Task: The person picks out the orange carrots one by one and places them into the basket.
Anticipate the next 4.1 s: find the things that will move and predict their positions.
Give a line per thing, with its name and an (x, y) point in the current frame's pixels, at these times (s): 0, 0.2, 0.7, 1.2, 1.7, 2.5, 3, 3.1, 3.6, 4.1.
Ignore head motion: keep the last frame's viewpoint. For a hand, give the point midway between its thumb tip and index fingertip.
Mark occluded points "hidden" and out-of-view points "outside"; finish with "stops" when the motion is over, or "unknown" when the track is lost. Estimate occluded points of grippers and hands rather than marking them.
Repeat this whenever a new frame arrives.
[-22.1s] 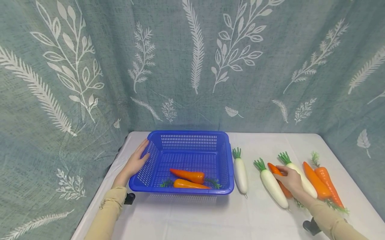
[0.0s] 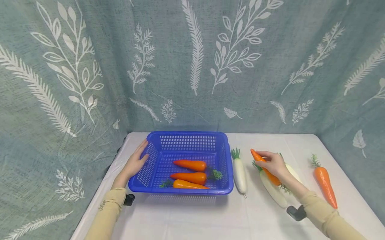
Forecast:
light orange toy carrot: (266, 168) (264, 167) (255, 166) (245, 167) (234, 166) (211, 167) (194, 167) (193, 168) (191, 170) (189, 174)
right hand: (246, 156) (244, 155) (235, 154) (226, 154) (215, 154) (190, 156) (175, 160) (173, 161) (171, 163) (170, 167)

